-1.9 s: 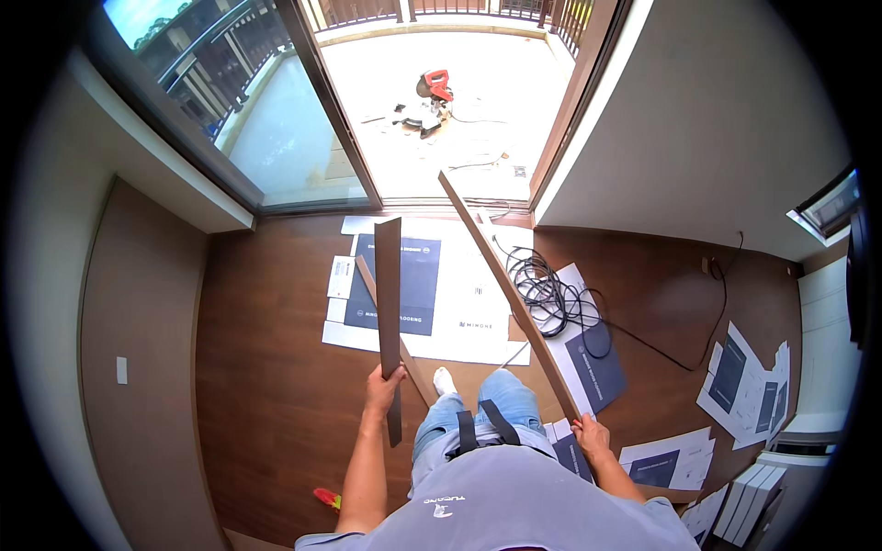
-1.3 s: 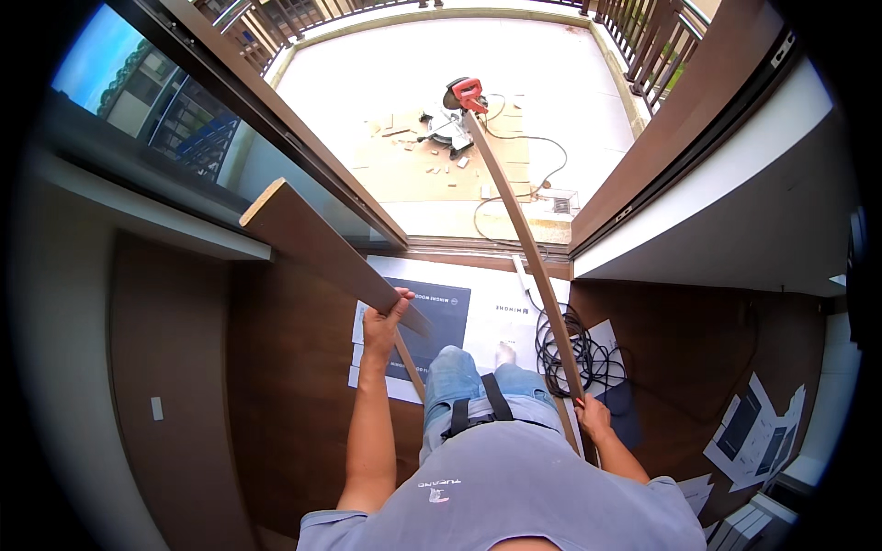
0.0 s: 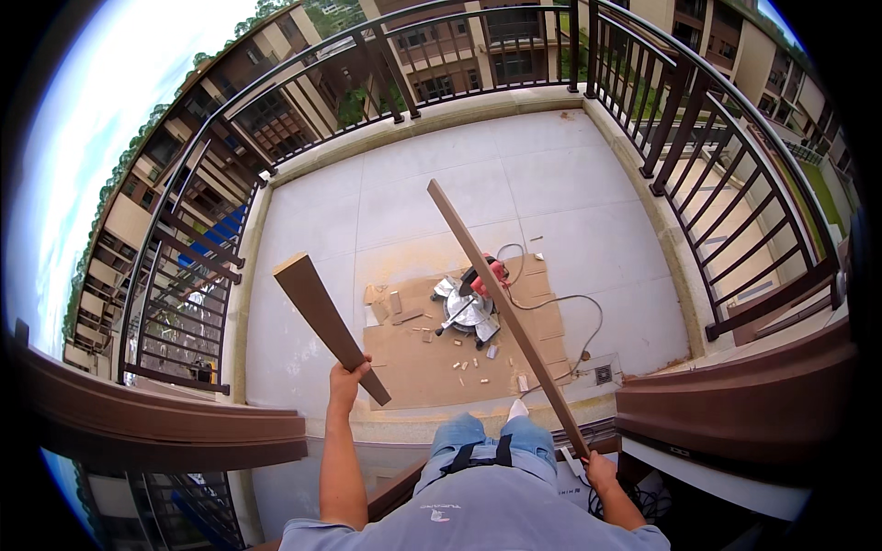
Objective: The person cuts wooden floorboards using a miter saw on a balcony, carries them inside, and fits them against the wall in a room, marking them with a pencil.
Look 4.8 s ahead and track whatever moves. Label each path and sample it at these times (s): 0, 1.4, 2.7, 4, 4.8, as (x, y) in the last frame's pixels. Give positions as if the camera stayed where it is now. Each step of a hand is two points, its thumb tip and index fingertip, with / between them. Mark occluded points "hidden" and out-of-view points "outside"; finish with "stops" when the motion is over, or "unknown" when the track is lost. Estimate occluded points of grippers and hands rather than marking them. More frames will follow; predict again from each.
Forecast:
medium brown wooden board: (335, 335) (390, 313) (419, 340) stops
long brown wooden board: (521, 335) (467, 349) (502, 331) stops
left hand: (368, 364)/(367, 357) (384, 313)/(398, 317) (455, 287)/(460, 283) (454, 284)/(461, 282) (484, 282)/(490, 275)
right hand: (585, 466)/(592, 461) (508, 404)/(510, 403) (561, 392)/(562, 392) (491, 324)/(483, 309) (494, 325)/(485, 309)

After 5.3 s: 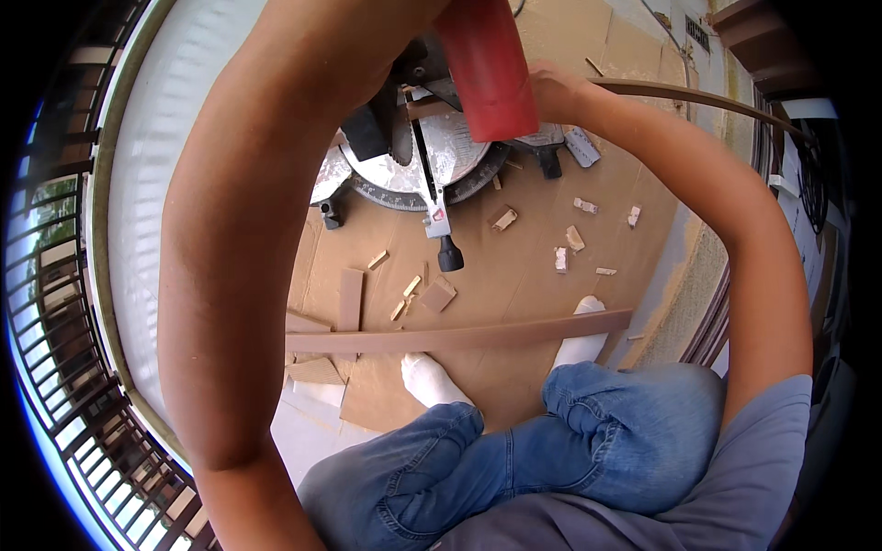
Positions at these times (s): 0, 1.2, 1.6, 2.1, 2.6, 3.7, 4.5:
long brown wooden board: (593, 87) hidden hidden (613, 103) (634, 102) (668, 84) (614, 231)
red and silver miter saw: (427, 96) (432, 120) (425, 121) (425, 118) (434, 112) (399, 77) (410, 84)
short brown board piece: hidden hidden hidden hidden hidden (327, 164) (349, 154)
left hand: outside outside outside outside (568, 44)/outside unknown

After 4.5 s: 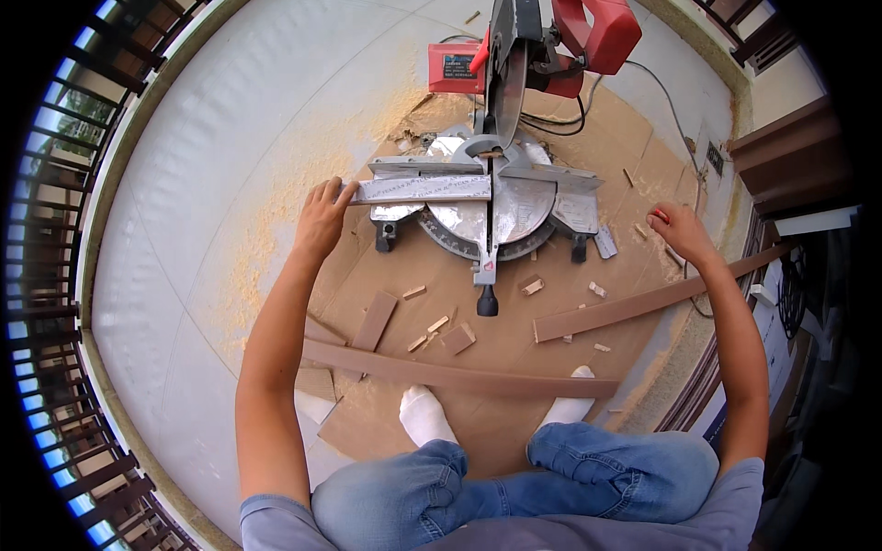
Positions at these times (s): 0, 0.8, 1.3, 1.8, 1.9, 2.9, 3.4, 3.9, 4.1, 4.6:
short brown board piece: (420, 189) (465, 172) (458, 172) (456, 171) (458, 172) (454, 171) (450, 170) (450, 170) (437, 172) (434, 181)
red pencil: (659, 215) (658, 116) (632, 3) (651, 47) (653, 48) (647, 150) (613, 239) outside (609, 71) (565, 196)
left hand: (336, 210)/(354, 186) (414, 174)/(425, 158) (422, 176)/(433, 159) (424, 176)/(433, 161) (426, 176)/(435, 162) (421, 176)/(432, 164) (423, 176)/(433, 162) (418, 178)/(425, 157) (398, 179)/(396, 159) (389, 188)/(387, 177)
right hand: (651, 220)/(656, 221) outside outside/(586, 14) (597, 34)/(598, 35) (599, 35)/(601, 36) (601, 126)/(610, 107) (574, 219)/(602, 187) outside/(586, 7) outside (569, 185)/(568, 170)

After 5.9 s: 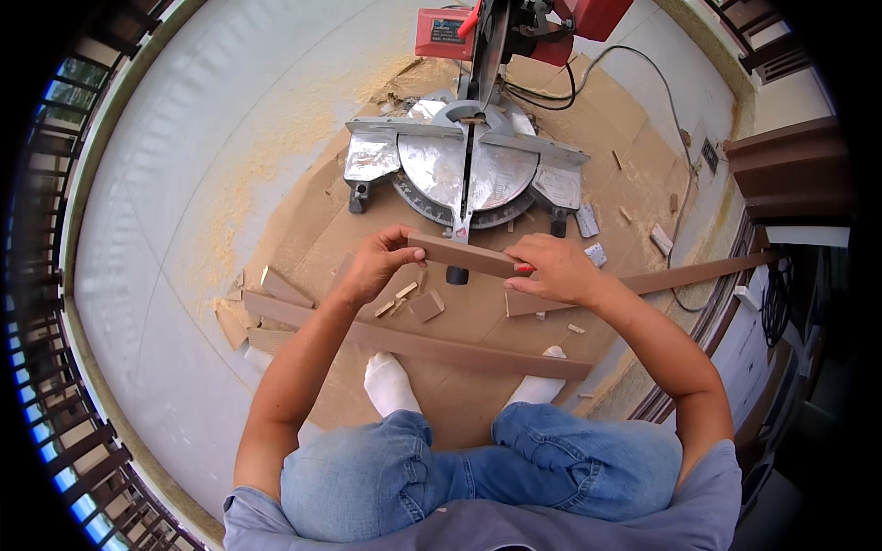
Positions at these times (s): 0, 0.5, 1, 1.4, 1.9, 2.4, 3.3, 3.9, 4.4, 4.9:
red and silver miter saw: (471, 117) (475, 118) (469, 117) (457, 118) (444, 125) (433, 124) (421, 109) (444, 110) (456, 115) (466, 124)
short brown board piece: (462, 255) (531, 152) (527, 152) (526, 152) (524, 151) (522, 149) (500, 151) (510, 149) stops
red pencil: (522, 267) (574, 168) (572, 167) (567, 167) (567, 166) hidden hidden hidden hidden hidden
left hand: (420, 252)/(422, 239) (468, 272)/(455, 252) (455, 273)/(449, 251) (493, 272)/(477, 256) (536, 257)/(517, 247) (553, 240)/(555, 244) unknown
right hand: (517, 273)/(519, 254) (573, 169)/(581, 160) (569, 169)/(582, 163) (568, 169)/(582, 163) (566, 167)/(581, 163) (566, 168)/(579, 162) (549, 166)/(559, 158) stops

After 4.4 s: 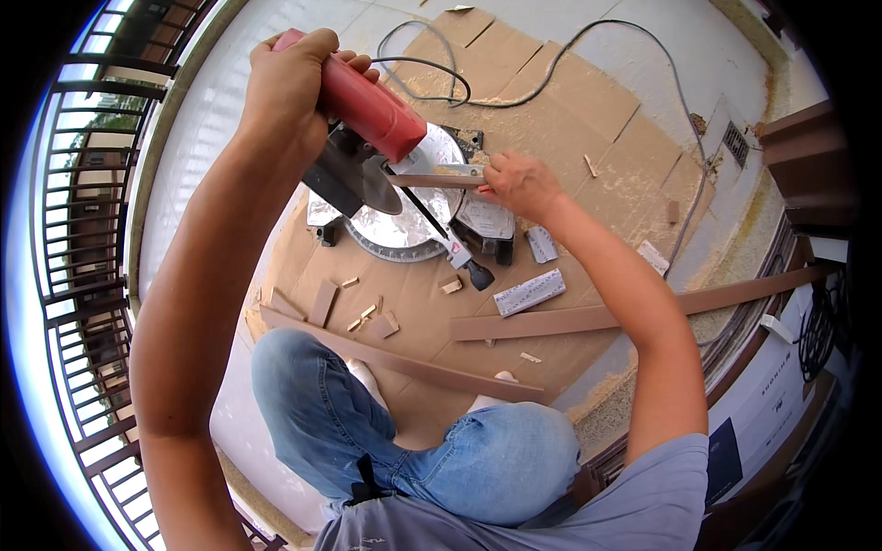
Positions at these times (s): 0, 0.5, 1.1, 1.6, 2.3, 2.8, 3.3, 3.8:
medium brown wooden board: (397, 362) (397, 362) (397, 362) (397, 362) (397, 362) (397, 362) (399, 352) (371, 343)
red and silver miter saw: (379, 158) (386, 167) (399, 178) (412, 184) (371, 155) (370, 171) stops
short brown board piece: (438, 180) (443, 180) (475, 183) (495, 187) (507, 206) (532, 342) (539, 345) (564, 369)
red pencil: hidden hidden hidden hidden (553, 200) (566, 266) (573, 320) (601, 345)
left hand: (338, 42)/(307, 34) (354, 50)/(347, 45) (386, 78)/(341, 58) (453, 142)/(393, 110) (293, 1)/(294, 13) (223, 28)/(232, 25) (372, 359)/(381, 335) (356, 349)/(360, 343)
right hand: (484, 193)/(498, 181) (486, 192)/(500, 182) (484, 192)/(498, 181) (478, 191)/(492, 179) (550, 207)/(557, 202) (580, 330)/(582, 311) (585, 348)/(579, 319) (606, 370)/(604, 350)

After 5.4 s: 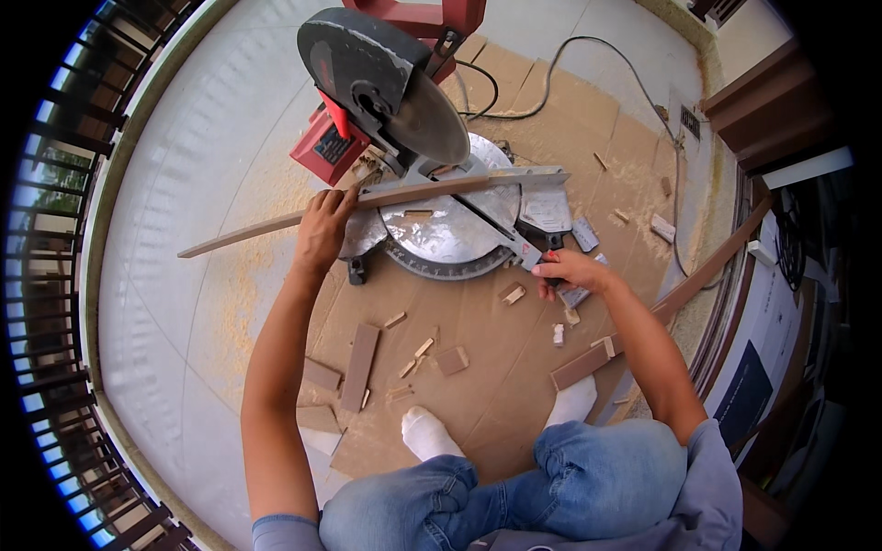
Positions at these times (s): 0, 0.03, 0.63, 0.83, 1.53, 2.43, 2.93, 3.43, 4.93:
medium brown wooden board: (338, 207) (335, 207) (329, 210) (329, 209) (328, 209) (391, 256) (379, 241) (387, 241) (357, 275)
red and silver miter saw: (420, 168) (420, 169) (443, 158) (451, 156) (470, 167) (500, 165) (486, 164) (497, 162) (492, 177)
board offcut with white printed back: (579, 291) (579, 291) (579, 291) (579, 291) (579, 291) (579, 291) (579, 291) (575, 290) (587, 346)
red pencil: (547, 259) (547, 260) (481, 306) hidden hidden hidden (437, 313) (586, 241) hidden
left hand: (345, 212)/(358, 184) (345, 212)/(359, 183) (349, 208)/(360, 189) (350, 206)/(361, 188) (354, 204)/(365, 187) (402, 257)/(411, 229) (385, 246)/(394, 221) (393, 250)/(399, 226) (361, 272)/(391, 243)
right hand: (536, 271)/(544, 281) (536, 272)/(544, 281) (472, 304)/(475, 315) (439, 304)/(441, 314) (366, 276)/(368, 295) (457, 319)/(461, 337) (426, 317)/(430, 336) (577, 246)/(596, 243) outside/(593, 2)

